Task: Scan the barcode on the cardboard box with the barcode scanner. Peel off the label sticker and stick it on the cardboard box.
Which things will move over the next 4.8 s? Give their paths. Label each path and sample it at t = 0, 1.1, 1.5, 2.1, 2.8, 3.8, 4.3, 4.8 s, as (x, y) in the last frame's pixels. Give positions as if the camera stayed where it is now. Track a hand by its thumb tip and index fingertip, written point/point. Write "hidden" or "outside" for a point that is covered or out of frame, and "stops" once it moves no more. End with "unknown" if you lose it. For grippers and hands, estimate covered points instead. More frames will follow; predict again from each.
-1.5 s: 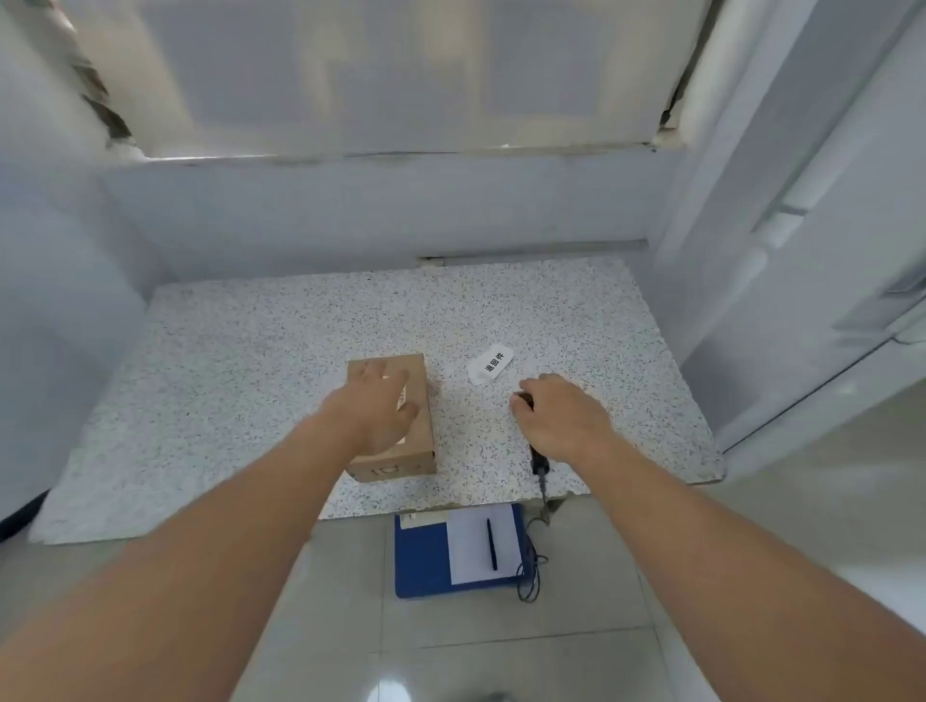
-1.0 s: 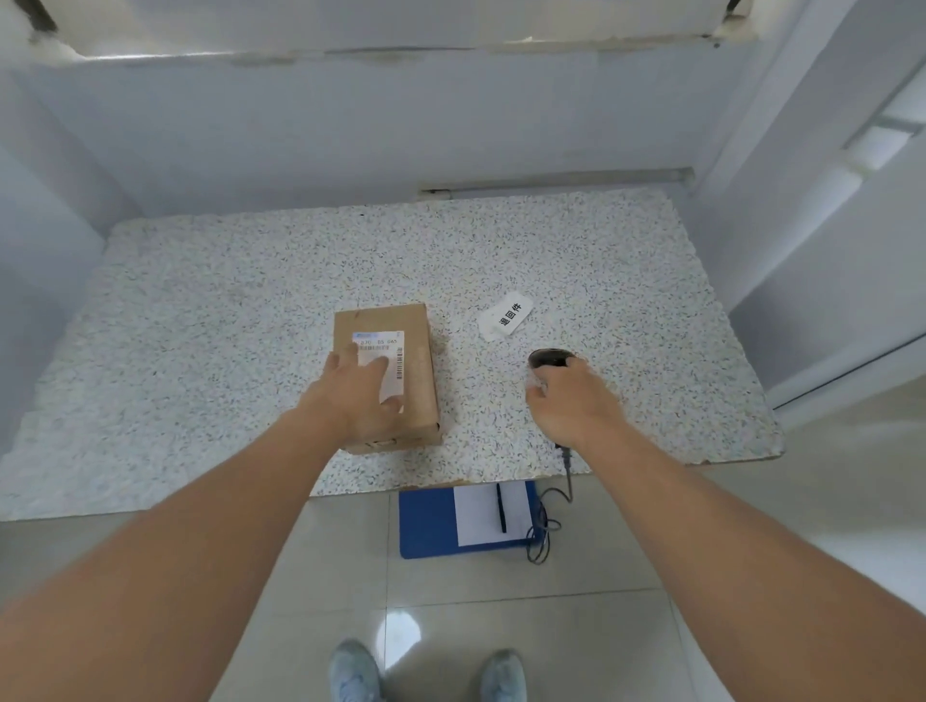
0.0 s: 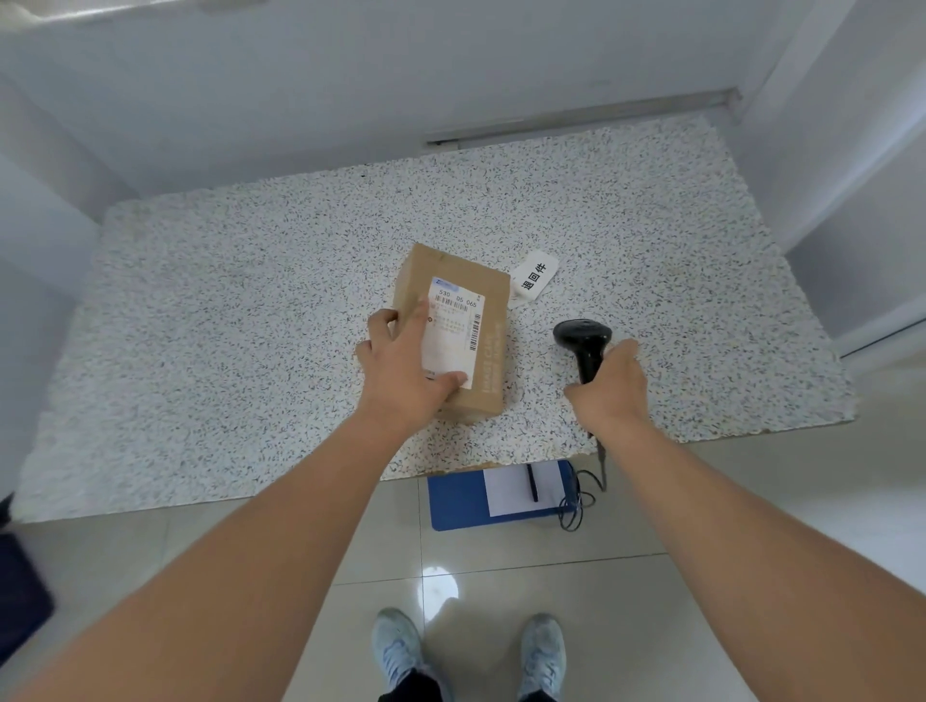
cardboard box: (453, 331) (451, 348) (450, 347) (440, 349) (435, 349) (431, 356) stops
black barcode scanner: (587, 362) (526, 386) (526, 383) (545, 363) (594, 358) (600, 411) stops
white label sticker with black characters: (534, 275) (534, 275) (534, 275) (534, 275) (534, 275) (534, 275) (525, 281) (525, 253)
left hand: (460, 374)/(418, 297) (435, 417)/(400, 334) (435, 411)/(397, 335) (425, 405)/(402, 330) (420, 395)/(387, 334) (493, 278)/(489, 251) (492, 279)/(476, 276) (486, 275)/(475, 278)
right hand: (570, 390)/(607, 358) (500, 395)/(502, 409) (497, 399)/(498, 403) (527, 380)/(545, 361) (577, 364)/(601, 363) (571, 290)/(555, 285) (527, 292)/(533, 292) (528, 275)/(536, 292)

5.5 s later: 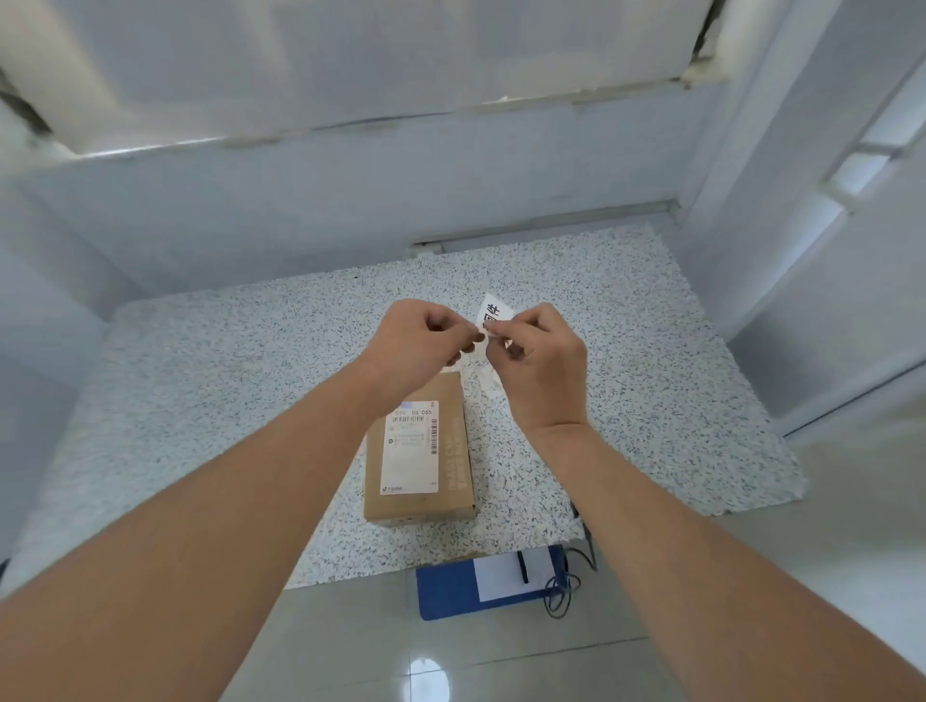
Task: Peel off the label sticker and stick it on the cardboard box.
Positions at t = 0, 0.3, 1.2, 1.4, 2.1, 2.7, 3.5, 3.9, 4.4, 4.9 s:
white label sticker with black characters: (495, 314) (472, 309) (344, 270) (335, 269) (282, 272) (281, 312) (318, 388) (330, 413) (347, 434) (402, 434)
translucent sticker backing paper: hidden hidden hidden hidden hidden hidden hidden (335, 385) (323, 410) (280, 511)
left hand: (472, 328)/(477, 339) (438, 310)/(444, 329) (278, 297)/(297, 312) (264, 299)/(285, 316) (224, 304)/(248, 318) (260, 338)/(275, 354) (275, 389)/(289, 414) (250, 431)/(259, 453) (250, 460)/(249, 477) (279, 439)/(262, 467)
right hand: (497, 337)/(495, 323) (460, 348)/(460, 294) (342, 275)/(349, 238) (335, 275)/(341, 240) (259, 307)/(281, 284) (282, 353)/(302, 339) (322, 385)/(323, 403) (366, 393)/(365, 411) (395, 419)/(388, 438) (422, 428)/(419, 436)

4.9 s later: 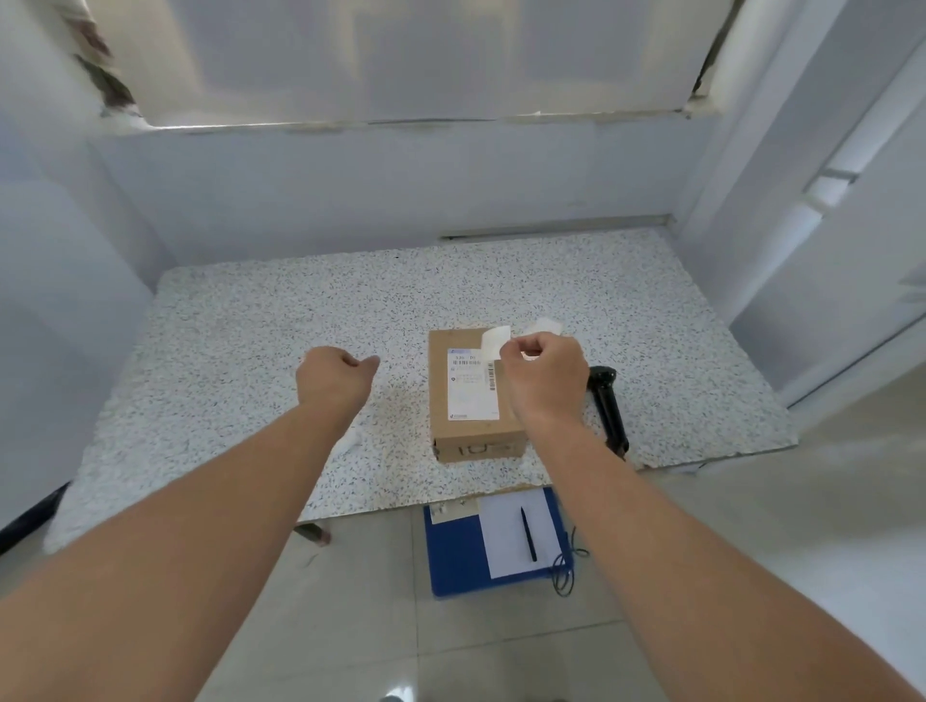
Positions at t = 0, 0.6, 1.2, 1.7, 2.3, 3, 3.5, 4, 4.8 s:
white label sticker with black characters: (496, 342) (490, 333) (485, 329) (482, 324) (471, 327) stops
left hand: (374, 357)/(361, 376) (487, 321)/(480, 339) (463, 325)/(459, 338) (459, 321)/(455, 330) (447, 324)/(447, 342) (451, 326)/(443, 342) (453, 326)/(447, 334) (452, 327)/(448, 333) (460, 344)/(452, 318)
right hand: (510, 341)/(505, 350) (491, 341)/(503, 349) (518, 318)/(521, 319) (509, 316)/(509, 326) (494, 318)/(496, 323) (493, 326)/(493, 331) (493, 327)/(493, 332) (492, 332)/(494, 333) (479, 339)/(485, 322)

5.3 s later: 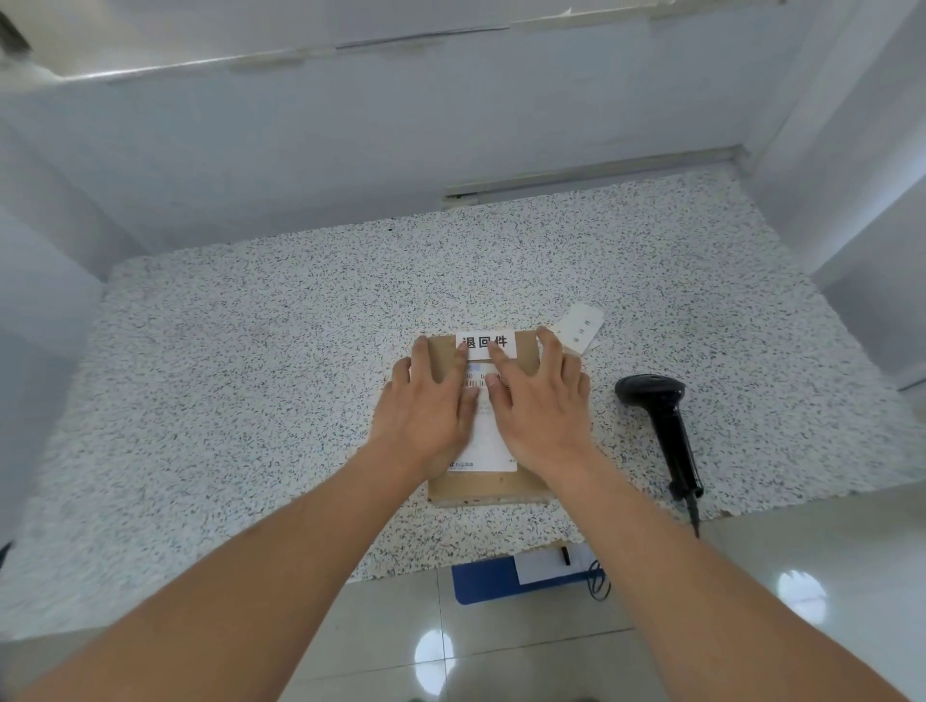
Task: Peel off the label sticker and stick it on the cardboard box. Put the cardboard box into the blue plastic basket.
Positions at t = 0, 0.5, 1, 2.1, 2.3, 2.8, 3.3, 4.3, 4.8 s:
cardboard box: (488, 417) (488, 417) (487, 421) outside hidden hidden hidden hidden hidden
white label sticker with black characters: (485, 343) (487, 345) (487, 350) outside hidden hidden hidden hidden hidden
left hand: (476, 381)/(458, 340) (467, 404)/(447, 359) (478, 460)/(462, 397) (315, 158)/outside unknown
right hand: (493, 373)/(499, 343) (511, 390)/(526, 354) (502, 445)/(515, 395) (442, 142)/outside unknown

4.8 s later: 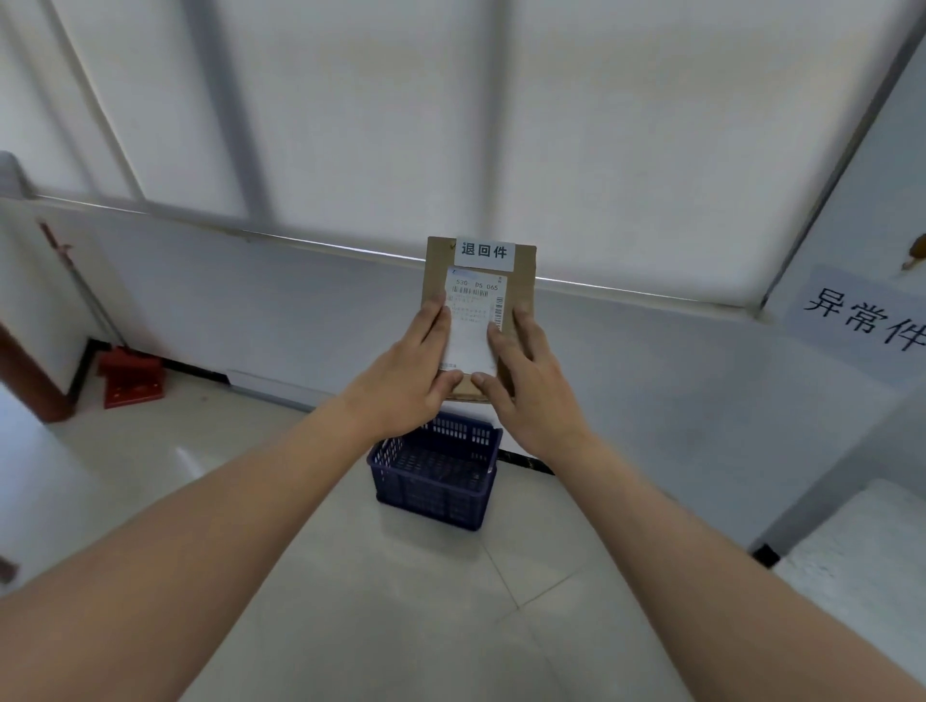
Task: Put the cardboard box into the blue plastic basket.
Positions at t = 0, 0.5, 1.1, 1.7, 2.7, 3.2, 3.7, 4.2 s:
cardboard box: (477, 317) (402, 288) (388, 296) (408, 323) (415, 424) (418, 445) stops
white label sticker with black characters: (483, 253) (406, 245) (397, 265) (417, 300) (424, 407) (426, 428) stops
left hand: (461, 372)/(448, 304) (387, 323)/(381, 276) (373, 317)/(375, 286) (396, 334)/(397, 314) (405, 435)/(411, 417) (409, 455)/(415, 437) (402, 466)/(414, 446) (410, 455)/(412, 445)
right hand: (478, 376)/(493, 330) (397, 325)/(416, 296) (380, 318)/(401, 301) (402, 336)/(419, 327) (412, 442)/(423, 426) (417, 462)/(428, 443) (418, 470)/(426, 450) (418, 456)/(427, 455)

